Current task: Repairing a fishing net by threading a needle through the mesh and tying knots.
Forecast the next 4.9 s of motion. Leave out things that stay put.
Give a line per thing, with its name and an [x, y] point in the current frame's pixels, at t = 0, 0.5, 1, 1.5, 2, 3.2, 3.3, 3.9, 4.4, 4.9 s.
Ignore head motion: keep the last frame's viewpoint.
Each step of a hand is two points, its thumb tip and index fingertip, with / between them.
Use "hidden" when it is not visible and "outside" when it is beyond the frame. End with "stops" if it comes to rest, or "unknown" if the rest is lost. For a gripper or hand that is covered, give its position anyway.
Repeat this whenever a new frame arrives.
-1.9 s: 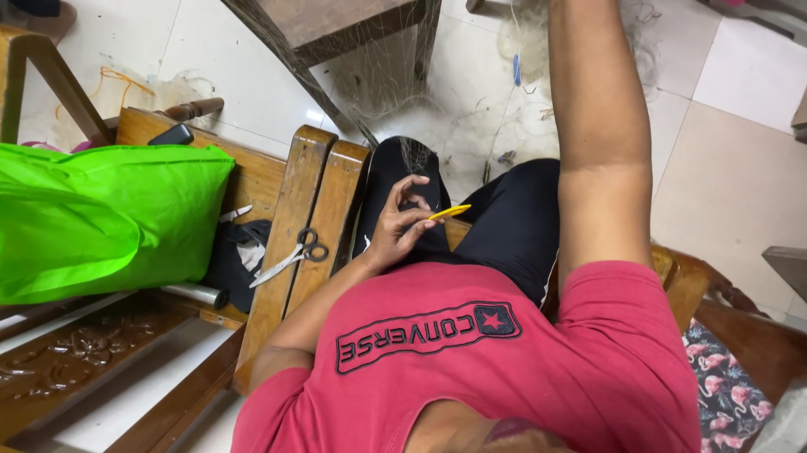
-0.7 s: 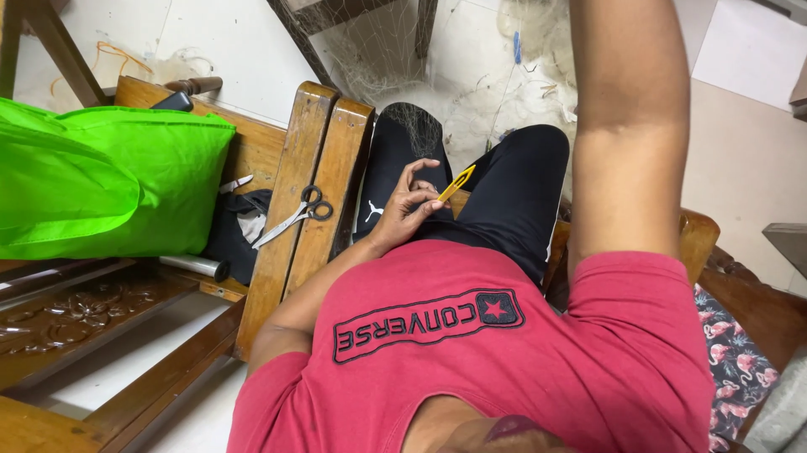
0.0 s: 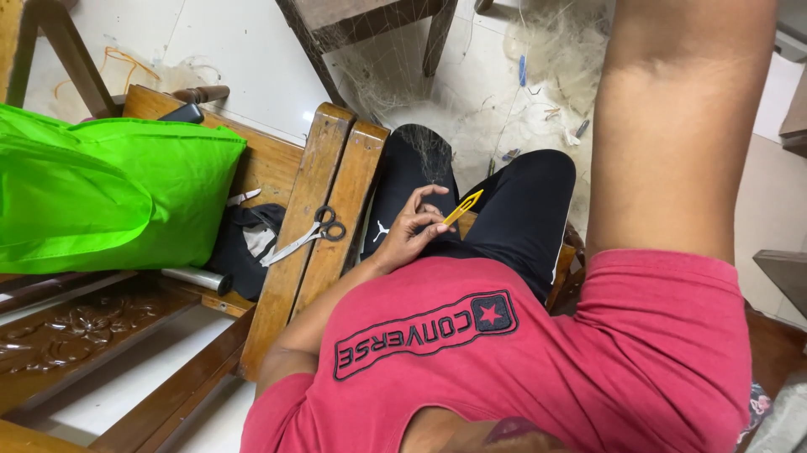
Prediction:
yellow netting needle: [462, 209] [465, 221] [512, 220] [502, 223] [485, 240] [483, 246] [482, 249] [473, 258] [452, 240] [534, 217]
translucent fishing net: [410, 101] [430, 146] [429, 156] [426, 158] [423, 152] [423, 150] [424, 149] [426, 149] [420, 163] [416, 162]
left hand: [445, 226]/[452, 226] [446, 238]/[454, 239] [443, 237]/[450, 217] [433, 227]/[428, 198] [425, 214]/[417, 173] [438, 220]/[453, 159] [437, 219]/[450, 156] [429, 218]/[441, 171] [428, 220]/[426, 224] [417, 209]/[415, 213]

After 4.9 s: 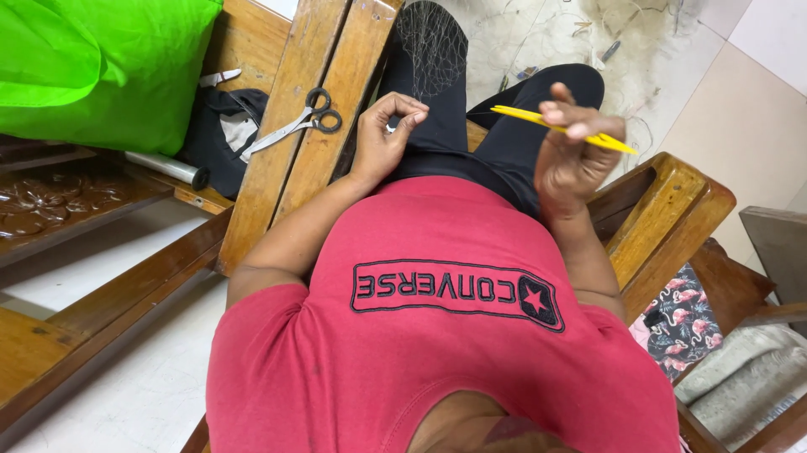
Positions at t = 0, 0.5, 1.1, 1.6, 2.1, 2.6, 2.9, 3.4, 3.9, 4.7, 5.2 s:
yellow netting needle: [564, 128] [514, 109] [447, 106] [424, 118] [525, 72] [527, 106] [573, 104] [562, 15] [573, 44] [481, 115] [523, 181]
translucent fishing net: [431, 50] [433, 49] [431, 52] [429, 47] [427, 43] [430, 27] [439, 23] [440, 10] [456, 15] [455, 8] [456, 24]
left hand: [425, 111]/[422, 116] [426, 111]/[426, 116] [421, 111]/[419, 118] [428, 113]/[428, 118] [435, 119]/[434, 119] [444, 104]/[437, 77] [457, 104]/[458, 90] [483, 114]/[489, 110] [484, 118]/[494, 110] [472, 120]/[473, 117] [476, 116]/[484, 107]
right hand: [569, 129]/[566, 139] [514, 111]/[506, 107] [456, 100]/[452, 98] [431, 110]/[432, 104] [520, 87]/[522, 74] [495, 117]/[491, 114] [527, 102]/[525, 107] [529, 26]/[535, 7] [517, 41]/[535, 46] [454, 139]/[451, 136] [505, 194]/[502, 166]

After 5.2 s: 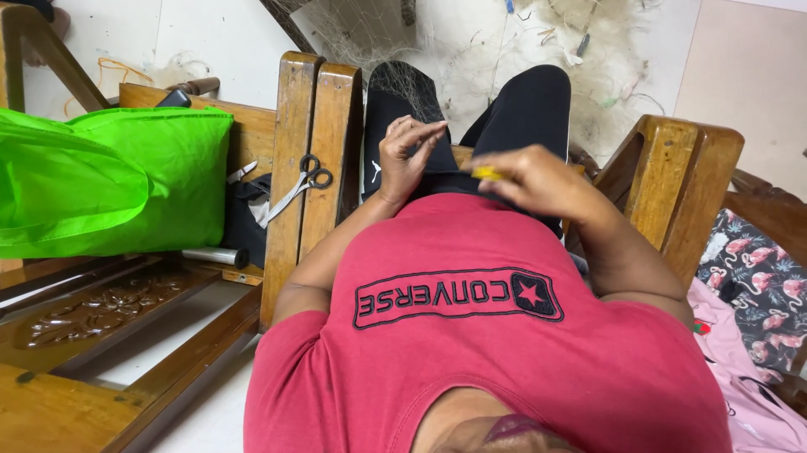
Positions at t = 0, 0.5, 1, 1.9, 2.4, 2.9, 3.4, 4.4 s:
yellow netting needle: [492, 172] [457, 179] [476, 104] [469, 107] [465, 100] [414, 136] [487, 140] [429, 186]
left hand: [441, 133]/[444, 123] [432, 134]/[434, 138] [416, 129]/[421, 133] [411, 123]/[415, 129] [407, 123]/[413, 123] [415, 126]/[416, 127] [414, 122]/[418, 119] [441, 131]/[445, 118]
right hand: [479, 188]/[468, 165] [448, 185]/[432, 174] [443, 110]/[446, 104] [439, 123]/[438, 116] [432, 115]/[436, 110] [415, 130]/[407, 126] [446, 151]/[441, 129] [393, 208]/[369, 172]

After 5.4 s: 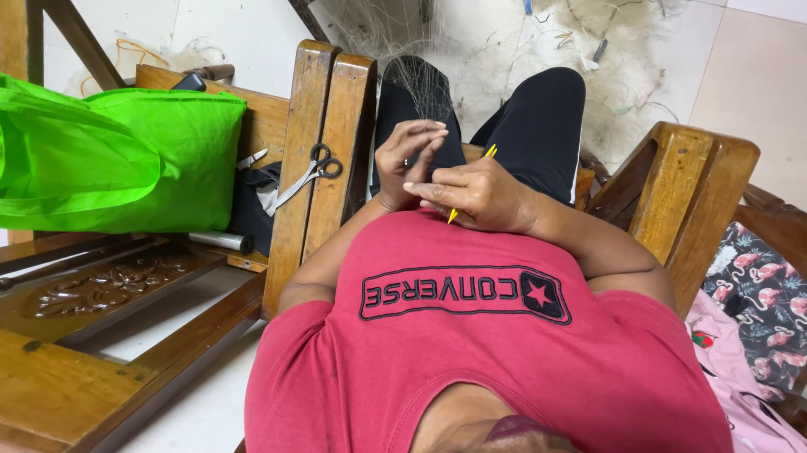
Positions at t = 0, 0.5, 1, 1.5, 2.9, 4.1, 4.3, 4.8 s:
yellow netting needle: [472, 184] [472, 177] [514, 69] [489, 60] [550, 116] [548, 161] [475, 193] [462, 110]
translucent fishing net: [414, 65] [419, 58] [413, 45] [405, 41] [414, 38] [398, 38] [399, 43] [408, 52]
left hand: [443, 138]/[446, 131] [451, 143]/[452, 118] [435, 111]/[450, 121] [430, 106]/[450, 117] [444, 93]/[461, 110] [418, 97]/[440, 92] [419, 102]/[437, 103] [433, 123]/[431, 130]
right hand: [423, 203]/[406, 192] [421, 191]/[409, 175] [465, 111]/[454, 83] [445, 71]/[445, 48] [564, 106]/[551, 104] [514, 144]/[483, 122] [464, 209]/[435, 201] [467, 111]/[463, 105]

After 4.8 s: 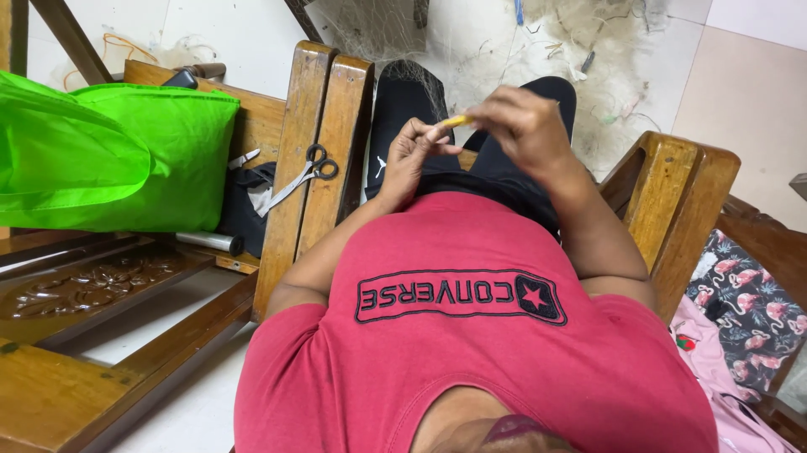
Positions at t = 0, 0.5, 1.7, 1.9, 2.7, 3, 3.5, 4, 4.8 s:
yellow netting needle: [464, 118] [498, 99] [545, 97] [573, 78] outside outside outside outside [387, 46]
translucent fishing net: [410, 60] [409, 64] [407, 59] [407, 57] outside outside outside [400, 16] [359, 40]
left hand: [434, 130]/[432, 137] [423, 124]/[425, 138] [441, 138]/[429, 100] [444, 137]/[428, 98] outside outside outside [376, 57]/[377, 62] [335, 86]/[338, 90]
right hand: [468, 120]/[465, 114] [467, 104]/[465, 101] [499, 111]/[494, 103] [517, 93]/[515, 88] outside outside [515, 23]/[511, 7] [483, 12]/[481, 2] [368, 50]/[377, 53]

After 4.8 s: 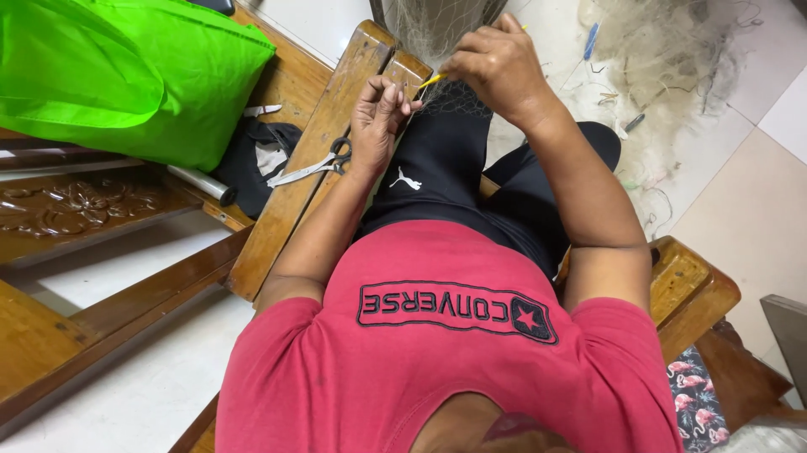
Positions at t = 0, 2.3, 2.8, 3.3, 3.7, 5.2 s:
yellow netting needle: [460, 65] hidden hidden [398, 101] [397, 94] [295, 67]
translucent fishing net: [435, 50] [383, 63] [386, 57] [373, 61] [377, 57] [393, 108]
left hand: [394, 89]/[394, 93] [348, 77]/[326, 68] [353, 80]/[327, 74] [349, 81]/[325, 75] [346, 77]/[323, 74] [342, 107]/[337, 98]

